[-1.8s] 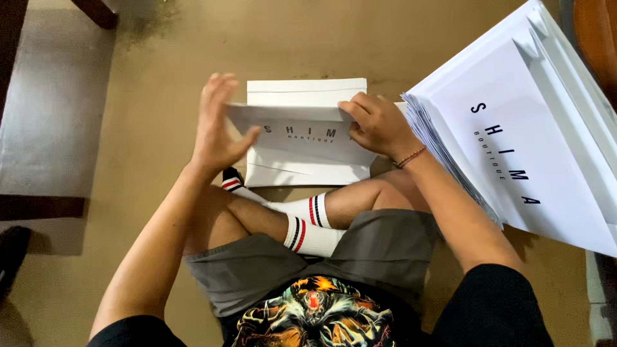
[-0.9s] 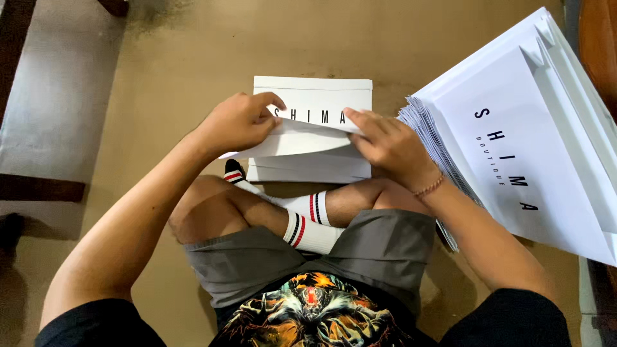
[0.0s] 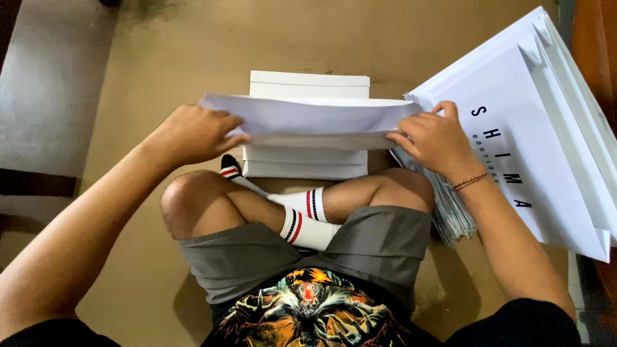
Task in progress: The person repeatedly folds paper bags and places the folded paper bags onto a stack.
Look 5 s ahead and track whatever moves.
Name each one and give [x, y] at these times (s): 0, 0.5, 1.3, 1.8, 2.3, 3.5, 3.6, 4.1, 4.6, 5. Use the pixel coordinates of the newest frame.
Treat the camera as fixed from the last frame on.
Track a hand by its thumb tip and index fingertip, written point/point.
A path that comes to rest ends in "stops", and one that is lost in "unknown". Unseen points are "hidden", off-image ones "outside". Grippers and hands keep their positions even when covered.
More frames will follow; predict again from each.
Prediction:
white SHIMA paper bag: [310, 125] [312, 123] [316, 122] [308, 117] [309, 107] [320, 135] [325, 141] [341, 109] [403, 109] [349, 113]
left hand: [244, 139]/[237, 127] [229, 134]/[247, 117] [266, 146]/[263, 123] [281, 135]/[289, 121] [301, 142]/[301, 130] [285, 166]/[299, 148] [331, 204]/[318, 169] [354, 177]/[312, 180] [359, 157]/[359, 149] [229, 62]/[221, 58]
right hand: [389, 134]/[405, 134] [383, 142]/[381, 120] [380, 138]/[378, 125] [315, 144]/[315, 113] [309, 138]/[305, 132] [372, 194]/[369, 160] [377, 166]/[384, 146] [360, 146]/[384, 165] [341, 156]/[354, 154] [412, 137]/[442, 158]

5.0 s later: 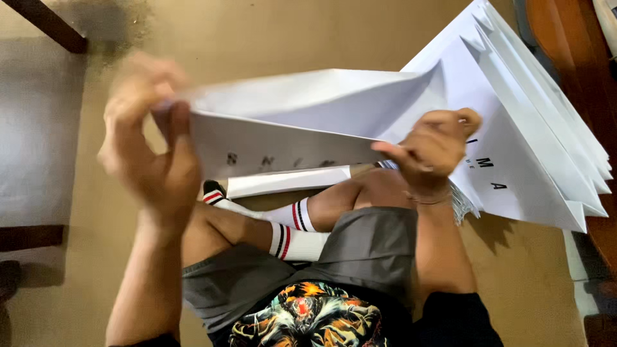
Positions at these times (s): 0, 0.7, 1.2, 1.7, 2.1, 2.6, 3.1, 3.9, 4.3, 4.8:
white SHIMA paper bag: [304, 130] [287, 159] [278, 163] [281, 163] [283, 168] [274, 173] [272, 176] [270, 182] [266, 182] [246, 214]
left hand: [175, 100]/[166, 98] [304, 223]/[287, 196] [275, 183]/[261, 195] [260, 189]/[238, 209] [264, 209]/[268, 171] [255, 198]/[254, 194] [259, 204]/[254, 205] [253, 200]/[215, 199] [234, 196]/[213, 180] [80, 223]/[76, 252]
right hand: [372, 142]/[406, 158] [309, 195]/[334, 166] [303, 186]/[307, 177] [306, 193]/[299, 182] [292, 203]/[289, 203] [282, 187]/[278, 183] [292, 182]/[288, 183] [309, 157]/[313, 160] [280, 164]/[286, 163] [350, 132]/[361, 139]

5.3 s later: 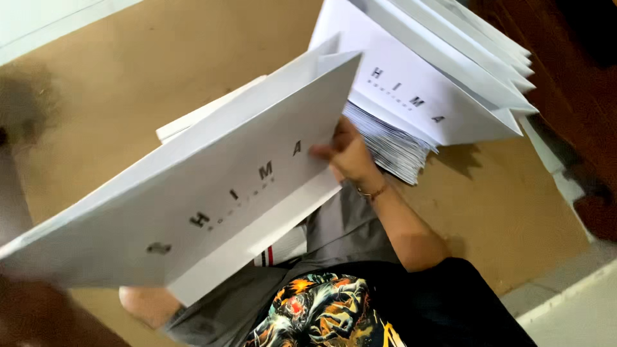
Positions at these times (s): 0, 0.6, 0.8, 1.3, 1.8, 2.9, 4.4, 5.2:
white SHIMA paper bag: [227, 178] [409, 94] [418, 88] [405, 80] [399, 71] [369, 92] stops
white SHIMA paper bag: [198, 118] [198, 118] [198, 118] [238, 150] [238, 145] [198, 172] [188, 191] [197, 168]
left hand: [44, 248]/[23, 249] [316, 82]/[299, 35] [287, 122]/[272, 88] [215, 174]/[193, 169] [206, 181]/[186, 183] [134, 188]/[112, 173] [169, 187]/[173, 166] [170, 214]/[163, 203]
right hand: [320, 154]/[329, 121] [455, 134]/[460, 123] [457, 134]/[465, 130] [461, 128]/[474, 132] [372, 107]/[380, 95] [264, 129]/[239, 122] [265, 158]/[243, 154] [294, 131]/[309, 122]

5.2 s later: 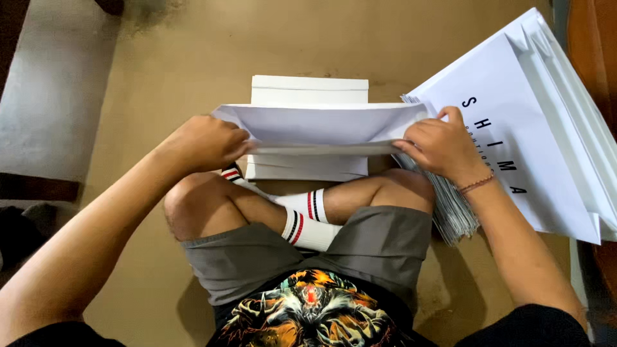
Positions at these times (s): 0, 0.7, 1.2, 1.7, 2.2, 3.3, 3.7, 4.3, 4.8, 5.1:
white SHIMA paper bag: [318, 130] [318, 129] [320, 114] [309, 119] [285, 97] [351, 125] [400, 119] [337, 85] [321, 157] [314, 155]
left hand: [247, 154]/[245, 141] [266, 156]/[262, 141] [283, 147]/[281, 147] [272, 129]/[264, 131] [272, 120]/[284, 146] [345, 144]/[302, 114] [350, 149]/[353, 146] [324, 133]/[336, 140] [318, 217]/[317, 173] [324, 224]/[298, 182]
right hand: [393, 144]/[408, 143] [375, 151]/[373, 139] [298, 143]/[299, 140] [370, 132]/[375, 133] [364, 154]/[399, 80] [366, 166]/[375, 162] [353, 151]/[373, 154] [344, 153]/[368, 159] [346, 186]/[372, 155] [359, 183]/[363, 174]

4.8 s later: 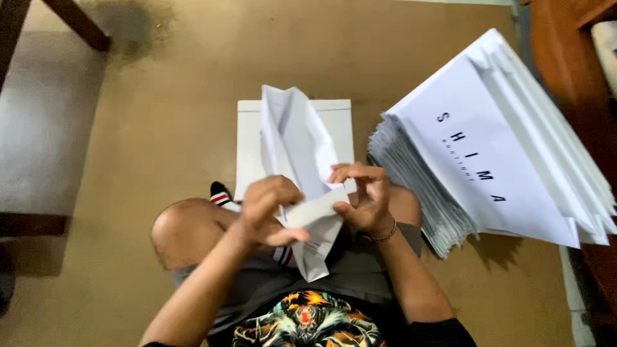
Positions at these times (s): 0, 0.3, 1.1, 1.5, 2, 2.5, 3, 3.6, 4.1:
white SHIMA paper bag: [304, 178] [297, 177] [304, 155] [288, 190] [274, 205] [354, 180] [476, 162] [464, 172] [464, 172]
white SHIMA paper bag: [251, 145] [251, 145] [251, 145] [251, 145] [251, 145] [251, 145] [251, 145] [251, 145] [287, 152]
left hand: [303, 238]/[300, 194] [309, 245]/[281, 204] [304, 182]/[289, 174] [285, 162]/[272, 141] [139, 220]/[145, 227] [223, 122]/[202, 113] [349, 179]/[353, 164] [273, 191]/[278, 189] [248, 159]/[225, 157]
right hand: [330, 206]/[353, 174] [342, 202]/[346, 192] [302, 195]/[345, 195] [304, 197]/[301, 188] [376, 157]/[396, 161] [432, 188]/[456, 181] [504, 225]/[517, 224] [407, 205]/[430, 202] [323, 173]/[341, 157]

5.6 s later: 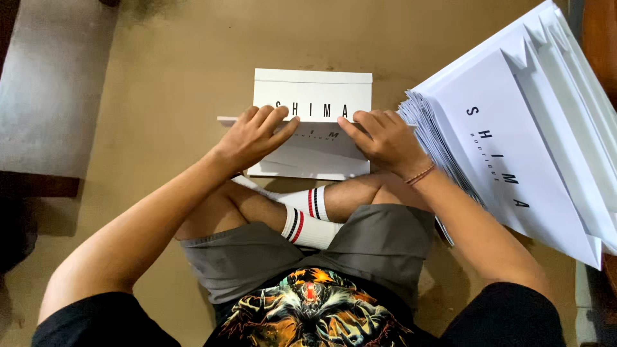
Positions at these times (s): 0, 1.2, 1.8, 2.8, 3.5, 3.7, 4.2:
white SHIMA paper bag: [310, 140] [312, 118] [312, 124] [305, 109] [345, 156] [347, 143] [355, 131]
left hand: [272, 125]/[296, 121] [242, 142]/[230, 130] [251, 151]/[256, 135] [287, 129]/[289, 130] [307, 191]/[308, 157] [319, 185]/[320, 154] [337, 134]/[294, 109]
right hand: [356, 130]/[343, 121] [392, 135]/[409, 131] [382, 147]/[383, 134] [350, 121]/[360, 126] [365, 164]/[381, 147] [385, 151]/[374, 152] [374, 163]/[375, 162]

